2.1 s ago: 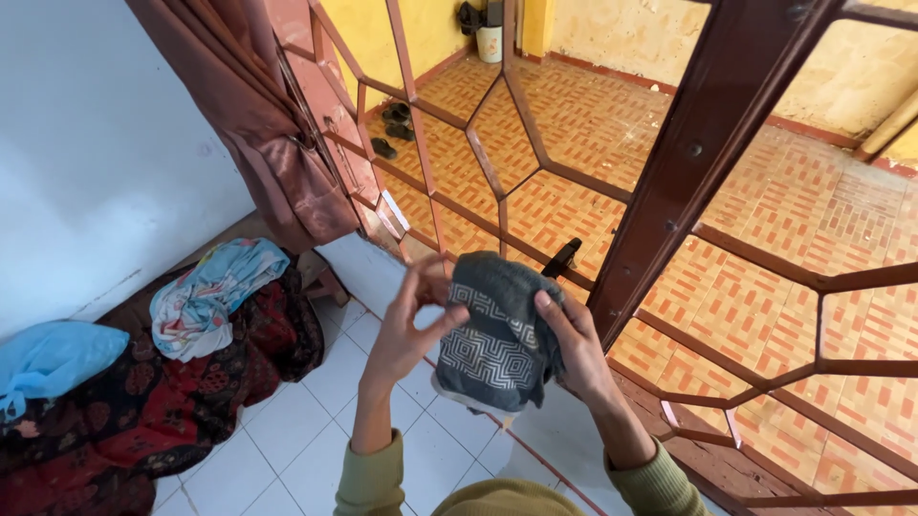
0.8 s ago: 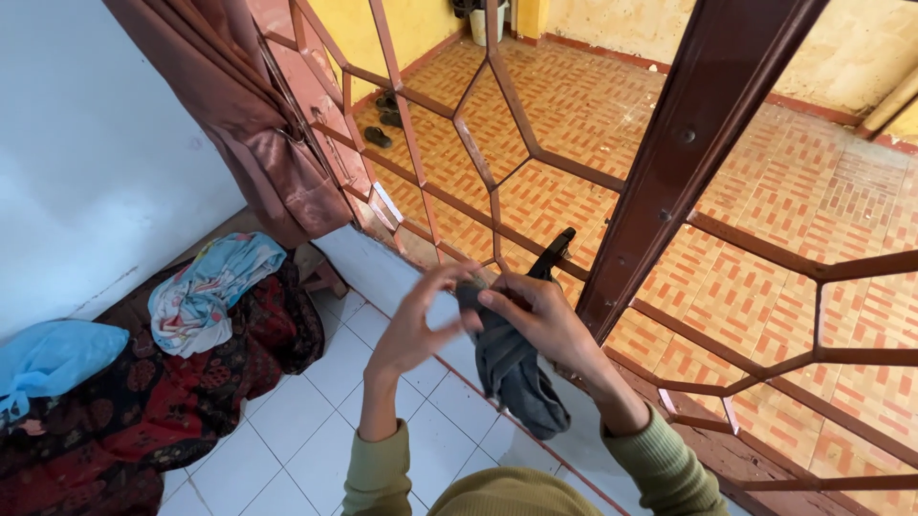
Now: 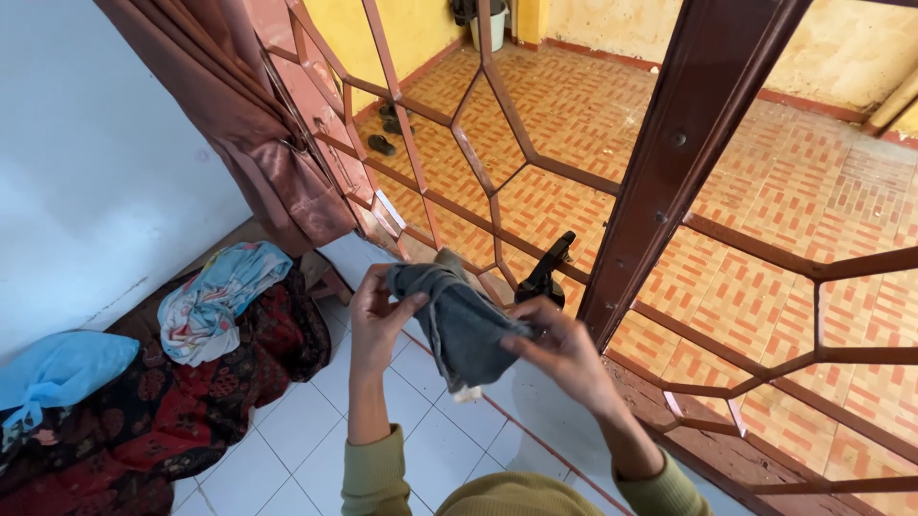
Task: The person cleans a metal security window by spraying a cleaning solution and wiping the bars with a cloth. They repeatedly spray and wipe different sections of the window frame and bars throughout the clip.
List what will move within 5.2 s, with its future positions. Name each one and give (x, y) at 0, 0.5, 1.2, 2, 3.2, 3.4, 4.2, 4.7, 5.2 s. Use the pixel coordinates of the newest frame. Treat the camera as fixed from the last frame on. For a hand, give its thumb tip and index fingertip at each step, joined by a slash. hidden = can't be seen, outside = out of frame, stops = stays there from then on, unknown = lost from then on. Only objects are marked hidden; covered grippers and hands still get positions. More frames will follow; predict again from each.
dark grey patterned cloth: (462, 324) (465, 314) (443, 324) (465, 306) (435, 342) (441, 357) (428, 347) (426, 309) (485, 283)
left hand: (428, 289)/(413, 276) (429, 336)/(428, 284) (431, 322)/(444, 279) (403, 282)/(400, 252) (442, 319)/(440, 282) (428, 318)/(436, 287) (416, 300)/(421, 276) (394, 274)/(384, 265) (471, 318)/(466, 259)
right hand: (501, 346)/(500, 319) (468, 255)/(456, 231) (424, 224)/(412, 197) (506, 273)/(508, 293) (449, 306)/(461, 235) (481, 307)/(462, 296) (510, 316)/(458, 317) (519, 293)/(443, 301) (503, 280)/(476, 266)

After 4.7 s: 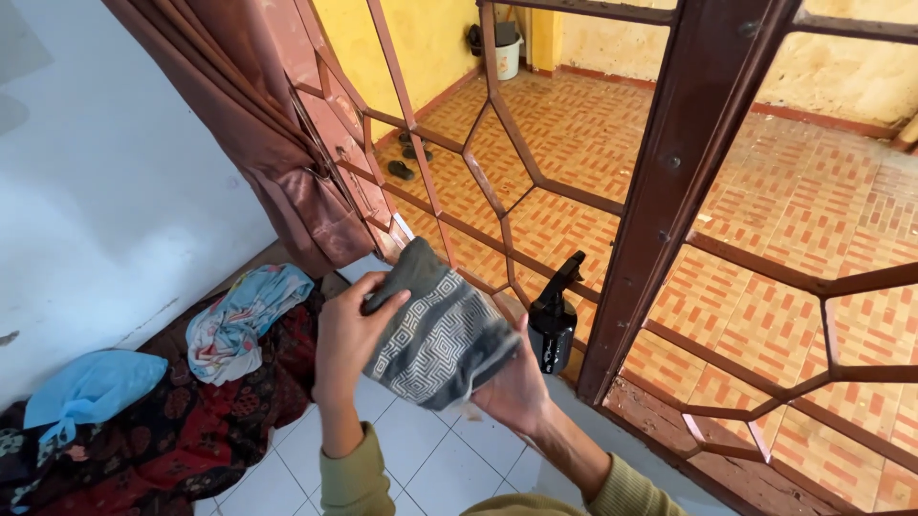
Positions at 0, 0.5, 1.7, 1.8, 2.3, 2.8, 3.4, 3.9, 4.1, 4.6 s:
dark grey patterned cloth: (438, 330) (493, 303) (761, 186) (776, 150) (754, 183) (761, 348) (674, 316) (671, 314) (673, 321) (674, 329)
black spray bottle: (554, 318) (554, 318) (554, 318) (554, 318) (554, 318) (554, 318) (554, 318) (599, 293) (613, 306) (622, 353)
left hand: (406, 295)/(397, 286) (478, 337)/(472, 280) (554, 299)/(545, 236) (558, 297)/(549, 233) (550, 279)/(516, 224) (570, 316)/(543, 259) (586, 295)/(573, 259) (584, 294)/(582, 299) (575, 292)/(588, 289) (569, 316)/(586, 308)
right hand: (529, 313)/(455, 322) (511, 300)/(486, 288) (792, 228)/(812, 125) (792, 162)/(822, 71) (761, 196)/(809, 115) (777, 351)/(815, 320) (688, 319)/(695, 275) (674, 325)/(704, 266) (668, 338)/(692, 278) (673, 331)/(684, 280)

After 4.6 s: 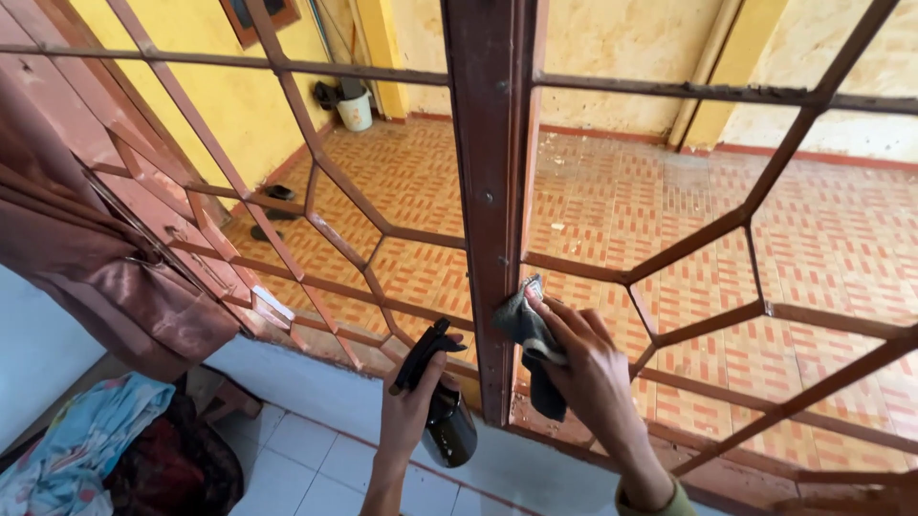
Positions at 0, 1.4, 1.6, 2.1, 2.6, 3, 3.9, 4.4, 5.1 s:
dark grey patterned cloth: (534, 341) (523, 361) (532, 368) (496, 211) (491, 188) (479, 177) (534, 243) (523, 256) (522, 277)
black spray bottle: (442, 404) (446, 426) (445, 427) (432, 428) (438, 425) (440, 422) (443, 407) (436, 409) (422, 412)
left hand: (442, 355)/(458, 341) (443, 388)/(452, 355) (443, 391)/(451, 354) (424, 394)/(432, 356) (433, 390)/(443, 352) (437, 386)/(448, 349) (443, 367)/(456, 334) (433, 370)/(444, 337) (412, 377)/(428, 342)
right hand: (535, 343)/(530, 295) (516, 385)/(520, 325) (550, 373)/(528, 332) (513, 215)/(475, 172) (496, 168)/(463, 144) (486, 179)/(453, 137) (571, 229)/(515, 197) (556, 247)/(497, 221) (574, 277)/(491, 248)

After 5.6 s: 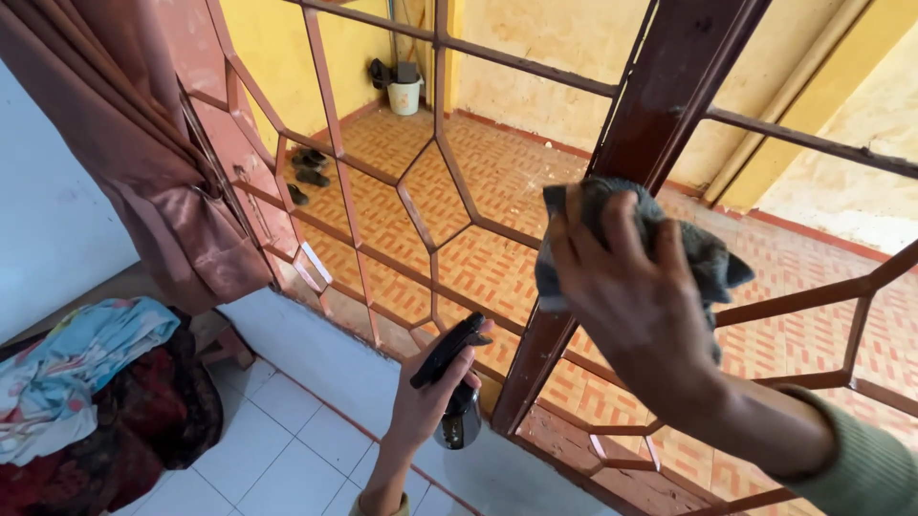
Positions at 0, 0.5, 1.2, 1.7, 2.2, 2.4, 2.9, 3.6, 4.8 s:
dark grey patterned cloth: (631, 247) (587, 295) (597, 300) (630, 275) (676, 265) (704, 213) (681, 253) (655, 305) (624, 262)
black spray bottle: (456, 390) (455, 380) (458, 381) (466, 382) (490, 382) (495, 384) (505, 383) (491, 388) (458, 375)
left hand: (469, 353)/(482, 325) (475, 341)/(490, 316) (479, 345)/(494, 315) (485, 344)/(502, 318) (510, 348)/(525, 321) (514, 348)/(530, 325) (522, 346)/(533, 328) (511, 352)/(525, 326) (472, 341)/(490, 312)
right hand: (594, 249)/(566, 204) (628, 314)/(561, 258) (630, 310)/(577, 270) (697, 271)/(623, 238) (687, 266)/(670, 213) (725, 215)/(721, 137) (685, 247)/(695, 177) (680, 293)/(635, 253) (663, 279)/(631, 202)

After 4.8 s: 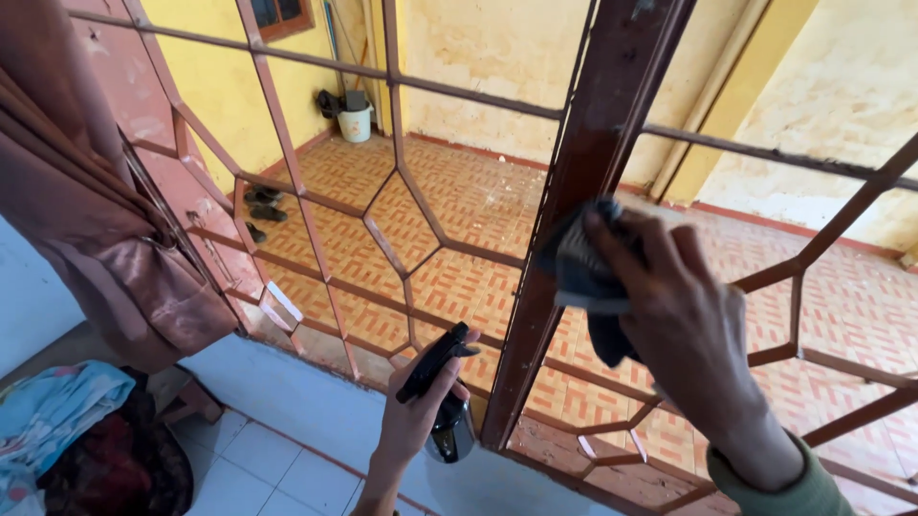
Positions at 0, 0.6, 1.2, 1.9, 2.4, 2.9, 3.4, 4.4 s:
dark grey patterned cloth: (591, 272) (591, 296) (578, 268) (561, 226) (563, 244) (542, 239) (549, 215) (578, 267)
black spray bottle: (446, 401) (430, 415) (418, 414) (420, 421) (415, 421) (412, 418) (418, 406) (436, 387)
left hand: (456, 366)/(470, 334) (440, 378)/(454, 348) (425, 375)/(439, 343) (428, 381)/(443, 350) (425, 382)/(441, 349) (424, 381)/(440, 348) (427, 362)/(443, 337) (445, 350)/(459, 326)
right hand: (628, 285)/(590, 217) (630, 313)/(580, 240) (626, 296)/(566, 202) (566, 232)/(549, 173) (563, 244)/(553, 228) (546, 233)/(541, 224) (539, 208)/(530, 179) (548, 261)/(524, 214)

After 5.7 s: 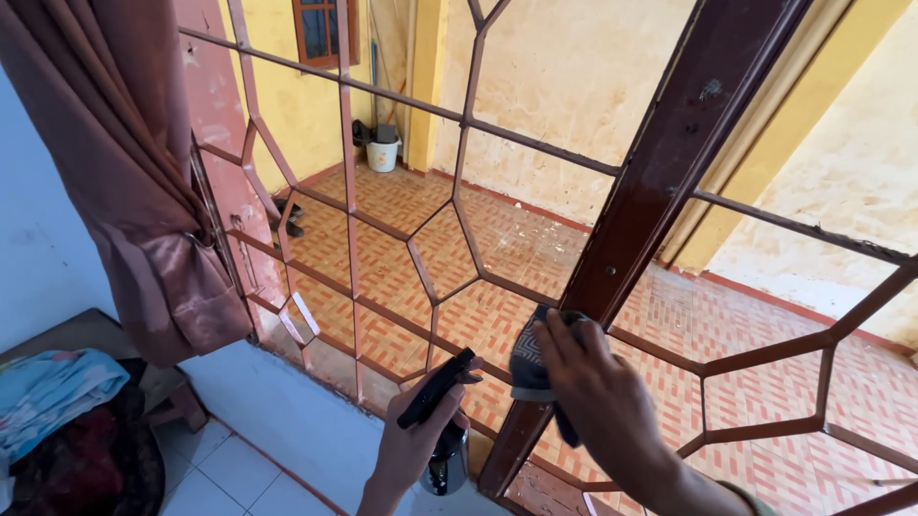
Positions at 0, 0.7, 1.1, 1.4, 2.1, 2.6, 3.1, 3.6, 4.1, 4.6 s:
dark grey patterned cloth: (542, 365) (566, 369) (569, 403) (565, 403) (578, 399) (566, 435) (475, 245) (475, 256) (457, 250) (458, 245)
black spray bottle: (445, 430) (463, 441) (471, 442) (481, 443) (484, 462) (492, 467) (448, 424) (434, 423) (437, 427) (442, 431)
left hand: (460, 387)/(477, 360) (479, 399)/(492, 369) (488, 401)/(495, 378) (502, 399)/(513, 372) (504, 421)/(507, 402) (509, 426)/(512, 388) (447, 381)/(451, 349) (440, 383)/(441, 359) (443, 380)/(446, 356) (445, 382)/(447, 351)
right hand: (579, 368)/(542, 322) (611, 373)/(566, 319) (603, 426)/(565, 359) (595, 414)/(555, 360) (618, 409)/(576, 353) (615, 447)/(551, 386) (514, 244)/(486, 182) (511, 249)/(488, 193) (494, 240)/(469, 183) (492, 234)/(469, 186)

